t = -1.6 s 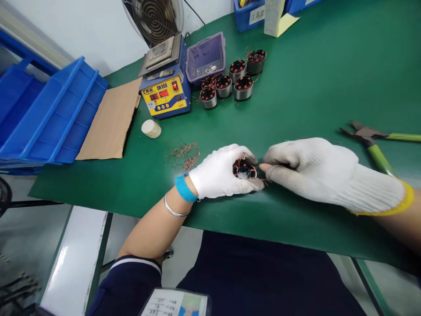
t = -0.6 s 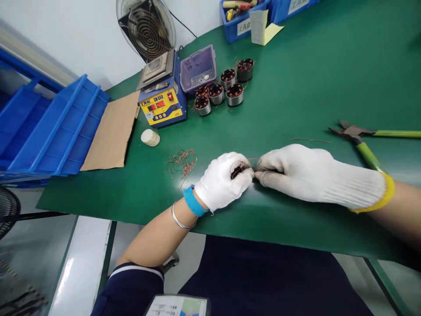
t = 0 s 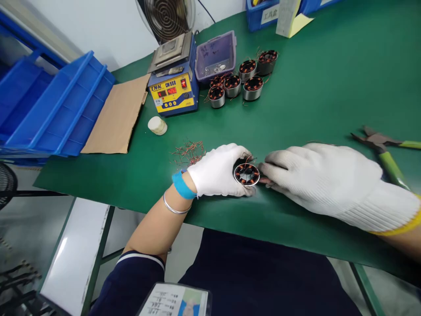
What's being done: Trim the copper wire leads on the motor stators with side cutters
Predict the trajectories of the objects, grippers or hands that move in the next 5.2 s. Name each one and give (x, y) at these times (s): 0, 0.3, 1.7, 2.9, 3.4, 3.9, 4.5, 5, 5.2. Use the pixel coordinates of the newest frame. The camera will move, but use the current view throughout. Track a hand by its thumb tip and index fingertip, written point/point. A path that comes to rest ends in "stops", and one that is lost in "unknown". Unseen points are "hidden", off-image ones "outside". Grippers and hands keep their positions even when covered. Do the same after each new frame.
copper-wound motor stator: (247, 174) (252, 172) (276, 179) (251, 164) (261, 173) (262, 175) (264, 175) (251, 168) (254, 171)
right hand: (268, 173)/(269, 175) (270, 174)/(268, 177) (294, 161)/(309, 184) unknown

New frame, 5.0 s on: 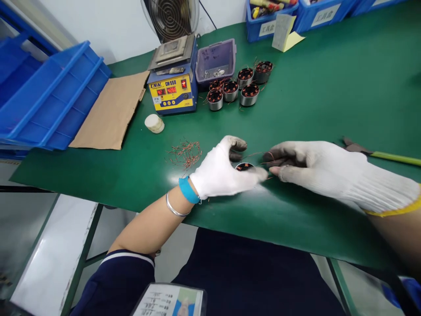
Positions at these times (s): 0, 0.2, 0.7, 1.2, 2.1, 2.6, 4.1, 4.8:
copper-wound motor stator: (245, 169) (248, 173) (225, 166) (231, 168) (245, 169) (247, 169) (261, 165) (265, 182)
left hand: (260, 168)/(244, 149) (266, 187)/(245, 170) (239, 177)/(231, 161) (237, 179)/(241, 165) (260, 187)/(248, 160) (261, 187)/(251, 160) unknown
right hand: (270, 167)/(264, 160) (264, 155)/(265, 162) (262, 165)/(258, 159) (258, 157)/(248, 161) (268, 176)/(265, 167) (264, 171)/(262, 174) (276, 167)/(274, 170) (276, 171)/(286, 179)

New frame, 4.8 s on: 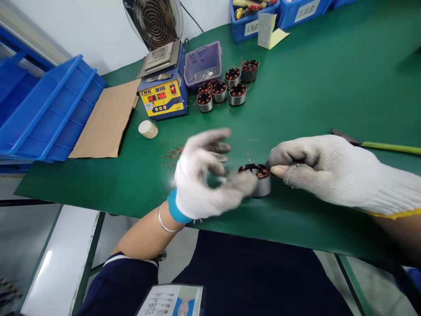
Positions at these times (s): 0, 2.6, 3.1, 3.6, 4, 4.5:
copper-wound motor stator: (257, 180) (249, 165) (252, 161) (258, 172) (255, 176) (246, 177)
left hand: (252, 169)/(224, 170) (254, 172)/(248, 160) (255, 148)/(240, 147) (273, 217)/(243, 193) (267, 166)/(256, 172) (252, 180)/(249, 160)
right hand: (265, 169)/(277, 175) (268, 164)/(268, 159) (267, 159)/(268, 159) (268, 167)/(271, 171) (269, 163)/(274, 167) (264, 169)/(263, 170)

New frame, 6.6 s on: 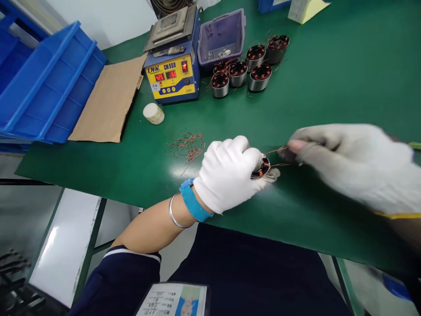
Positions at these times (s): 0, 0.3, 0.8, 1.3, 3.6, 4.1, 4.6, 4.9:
copper-wound motor stator: (261, 167) (255, 160) (260, 161) (264, 157) (256, 169) stops
green-handled side cutters: (413, 147) (413, 147) (413, 147) (413, 147) (346, 155) (322, 149) (295, 141) (295, 140)
left hand: (275, 170)/(249, 166) (269, 170)/(250, 141) (239, 164)/(226, 162) (286, 167)/(266, 150) (266, 149)/(260, 121) (264, 148)/(262, 123) stops

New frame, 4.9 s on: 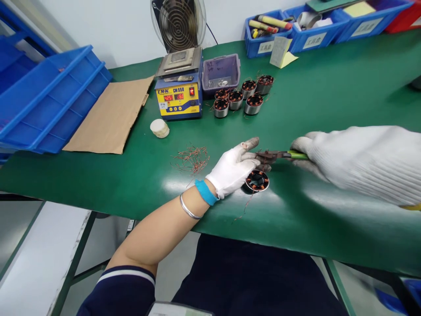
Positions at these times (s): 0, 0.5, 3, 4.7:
copper-wound motor stator: (257, 182) (256, 182) (245, 184) hidden
green-handled side cutters: (289, 155) (291, 156) (303, 190) (293, 190)
left hand: (261, 161)/(259, 140) (262, 162)/(258, 140) (257, 167)/(260, 148) (243, 137)/(228, 127)
right hand: (295, 155)/(313, 154) (297, 156)/(306, 153) (296, 192)/(279, 199) unknown

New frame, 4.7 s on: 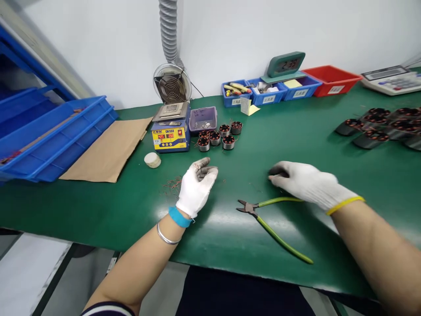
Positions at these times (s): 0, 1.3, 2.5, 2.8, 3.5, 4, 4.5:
copper-wound motor stator: (228, 142) (242, 172) (232, 200) (232, 203) (237, 204) (231, 201) (237, 199)
left hand: (218, 170)/(209, 160) (236, 188)/(223, 163) (245, 215)/(229, 169) (238, 210)/(232, 168) (247, 213)/(242, 186) (242, 211)/(240, 182) (252, 213)/(238, 181)

